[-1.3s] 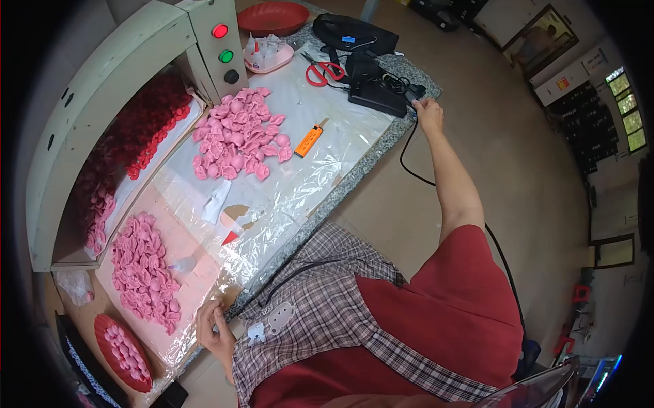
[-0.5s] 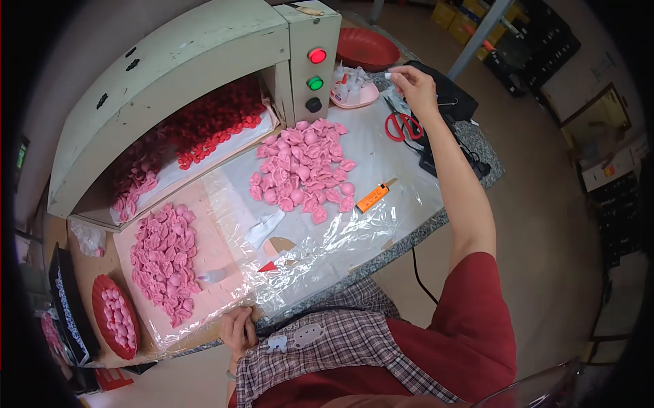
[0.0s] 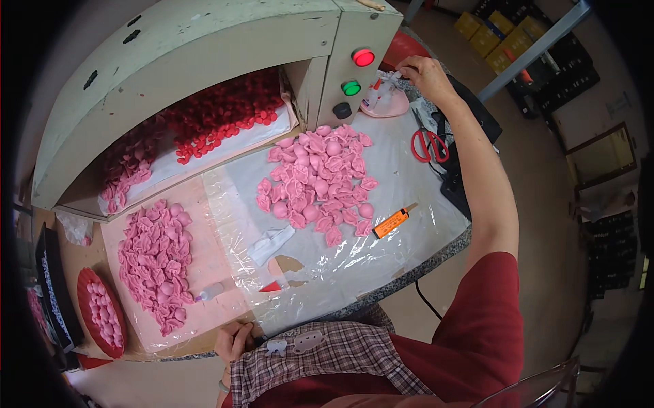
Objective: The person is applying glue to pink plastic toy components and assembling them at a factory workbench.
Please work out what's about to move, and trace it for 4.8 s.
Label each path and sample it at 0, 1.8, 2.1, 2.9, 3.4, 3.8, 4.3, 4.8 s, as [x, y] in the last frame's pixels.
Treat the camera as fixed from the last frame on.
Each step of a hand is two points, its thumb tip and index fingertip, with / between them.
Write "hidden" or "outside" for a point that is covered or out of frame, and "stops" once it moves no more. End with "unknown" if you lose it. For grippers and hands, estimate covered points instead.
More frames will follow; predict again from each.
right hand: [406, 68]/[401, 65] [396, 79]/[392, 78] [393, 75]/[390, 72] [354, 233]/[342, 224] [319, 270]/[308, 264] [318, 276]/[309, 270] [321, 280]/[307, 278] [230, 292]/[208, 269]

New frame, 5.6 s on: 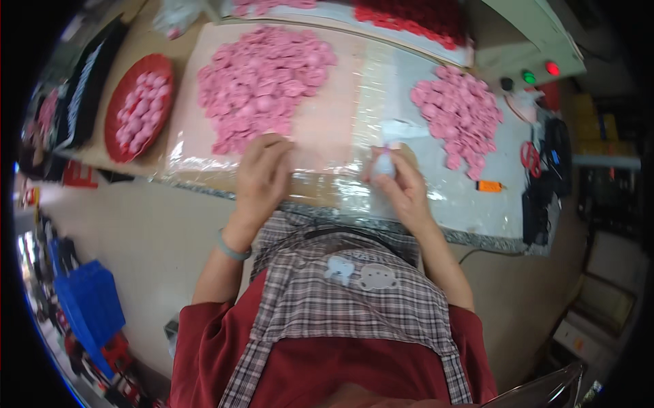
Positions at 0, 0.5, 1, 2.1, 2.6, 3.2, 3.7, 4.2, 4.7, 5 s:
white glue bottle with purple nozzle: [384, 164] [456, 193] [504, 234] [258, 236] [260, 211] stops
orange lighter: [489, 186] [489, 186] hidden [197, 222] [228, 224] [234, 222] stops
left hand: [282, 159]/[290, 144] [370, 166]/[385, 160] [488, 190]/[504, 186] [200, 220]/[202, 212] [237, 216]/[236, 225] [242, 215]/[242, 224] stops
right hand: [377, 175]/[375, 151] [438, 197]/[447, 176] [506, 234]/[510, 223] [262, 217]/[250, 227] [265, 197]/[256, 207] [265, 195]/[259, 205] stops

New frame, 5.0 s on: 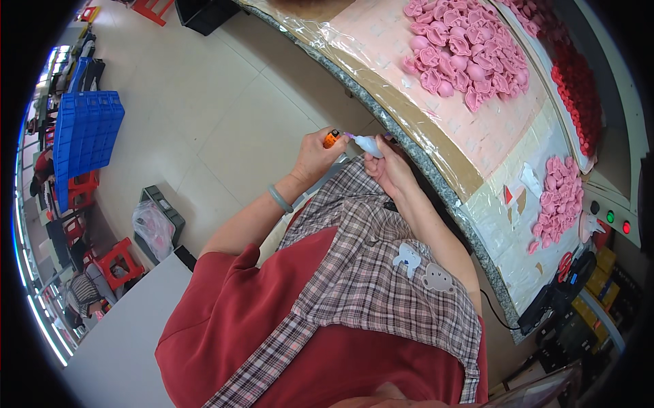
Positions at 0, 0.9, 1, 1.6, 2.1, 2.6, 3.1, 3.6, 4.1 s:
white glue bottle with purple nozzle: [368, 145] [368, 145] [368, 146] [367, 145] [367, 145] [366, 145] [367, 146] [368, 145] [376, 175]
left hand: [347, 137]/[335, 147] [348, 137]/[336, 148] [347, 137]/[336, 148] [347, 138]/[336, 148] [347, 138]/[336, 149] [347, 138]/[336, 150] [346, 139]/[337, 149] [346, 139]/[335, 149] [326, 147]/[328, 135]
right hand: [379, 135]/[367, 141] [378, 136]/[366, 142] [378, 136]/[366, 141] [378, 136]/[365, 141] [378, 137]/[365, 142] [379, 137]/[365, 141] [378, 136]/[365, 141] [380, 136]/[365, 141] [392, 163]/[374, 164]

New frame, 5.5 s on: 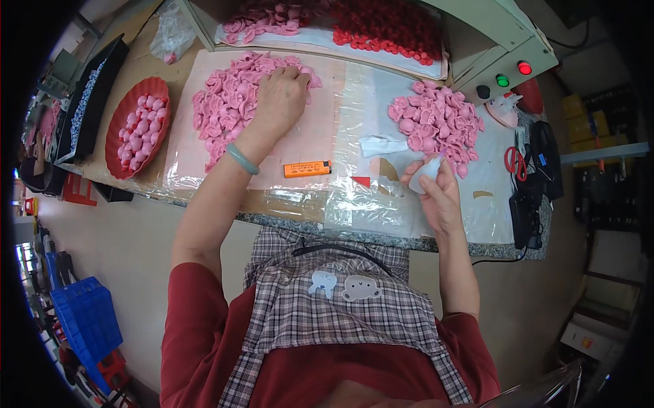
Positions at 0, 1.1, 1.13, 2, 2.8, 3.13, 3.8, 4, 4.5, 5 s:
white glue bottle with purple nozzle: [425, 174] [313, 143] stops
pink plastic toy head shell: hidden [261, 147] [260, 149] [281, 184] [324, 214] [323, 218] [322, 216] [328, 220] stops
red plastic toy body piece: hidden hidden hidden hidden [361, 176] [354, 204] [350, 207] [342, 212] [340, 222] [337, 216]
left hand: [302, 92]/[302, 81] [252, 148]/[261, 131] [253, 152]/[261, 133] [275, 191]/[282, 170] [315, 220]/[328, 195] [319, 227]/[328, 200] [320, 225]/[330, 199] [320, 224]/[334, 202] [317, 220]/[334, 208] [321, 221]/[329, 211]
right hand: [421, 179]/[421, 160] [378, 83]/[377, 64] [386, 73]/[386, 55] [398, 24]/[403, 18] [363, 181]/[359, 167] [351, 209]/[347, 196] [352, 215]/[346, 197] [348, 218]/[343, 204] [344, 229]/[342, 214] [346, 224]/[340, 211]

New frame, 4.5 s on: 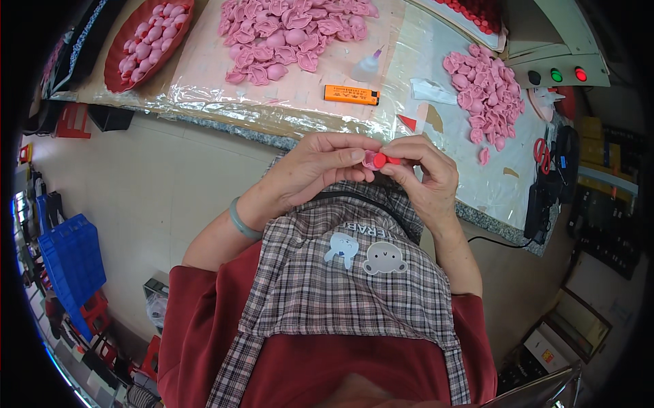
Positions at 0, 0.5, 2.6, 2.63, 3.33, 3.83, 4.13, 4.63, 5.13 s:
pink plastic toy head shell: [369, 160] [368, 155] [364, 157] [364, 158] [368, 146] [368, 156] [374, 163] [374, 167] [337, 132]
red plastic toy body piece: [383, 160] [380, 153] [377, 158] [377, 158] [373, 158] [373, 169] [373, 177] [373, 178] [341, 143]
left hand: [360, 152]/[377, 143] [363, 154]/[372, 145] [358, 155]/[362, 151] [358, 155]/[362, 151] [364, 164]/[370, 132] [366, 177]/[374, 140] [365, 185]/[377, 147] [364, 188]/[378, 152] [334, 152]/[341, 115]
right hand: [386, 169]/[389, 151] [388, 164]/[386, 148] [369, 166]/[376, 150] [368, 166]/[377, 150] [376, 160]/[379, 144] [375, 173]/[374, 152] [371, 190]/[382, 148] [370, 188]/[380, 154] [369, 148]/[382, 102]

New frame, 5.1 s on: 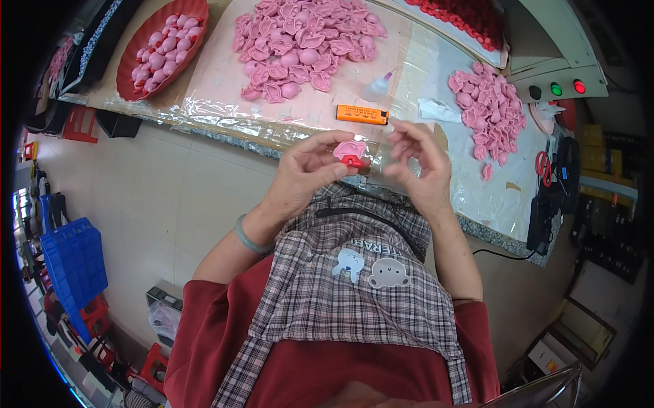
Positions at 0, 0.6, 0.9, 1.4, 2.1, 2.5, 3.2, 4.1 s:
white glue bottle with purple nozzle: [377, 88] [409, 95] [434, 141] [437, 157] [450, 177] [446, 183] [442, 184] [437, 185]
pink plastic toy head shell: [349, 150] [346, 144] [352, 154] [377, 160] [385, 166] [387, 171] [386, 171] hidden
red plastic toy body piece: [353, 161] [348, 159] [358, 168] [374, 173] [380, 180] [382, 183] [382, 184] hidden
left hand: [347, 169]/[353, 134] [334, 158]/[350, 124] [349, 165]/[364, 130] [365, 175]/[377, 140] [371, 181]/[386, 149] stops
right hand: [379, 166]/[392, 122] [409, 102]/[412, 81] [440, 144]/[433, 122] [441, 160]/[440, 132] [462, 179]/[473, 134] [452, 187]/[472, 139] [447, 186]/[467, 140] [438, 186]/[458, 143]

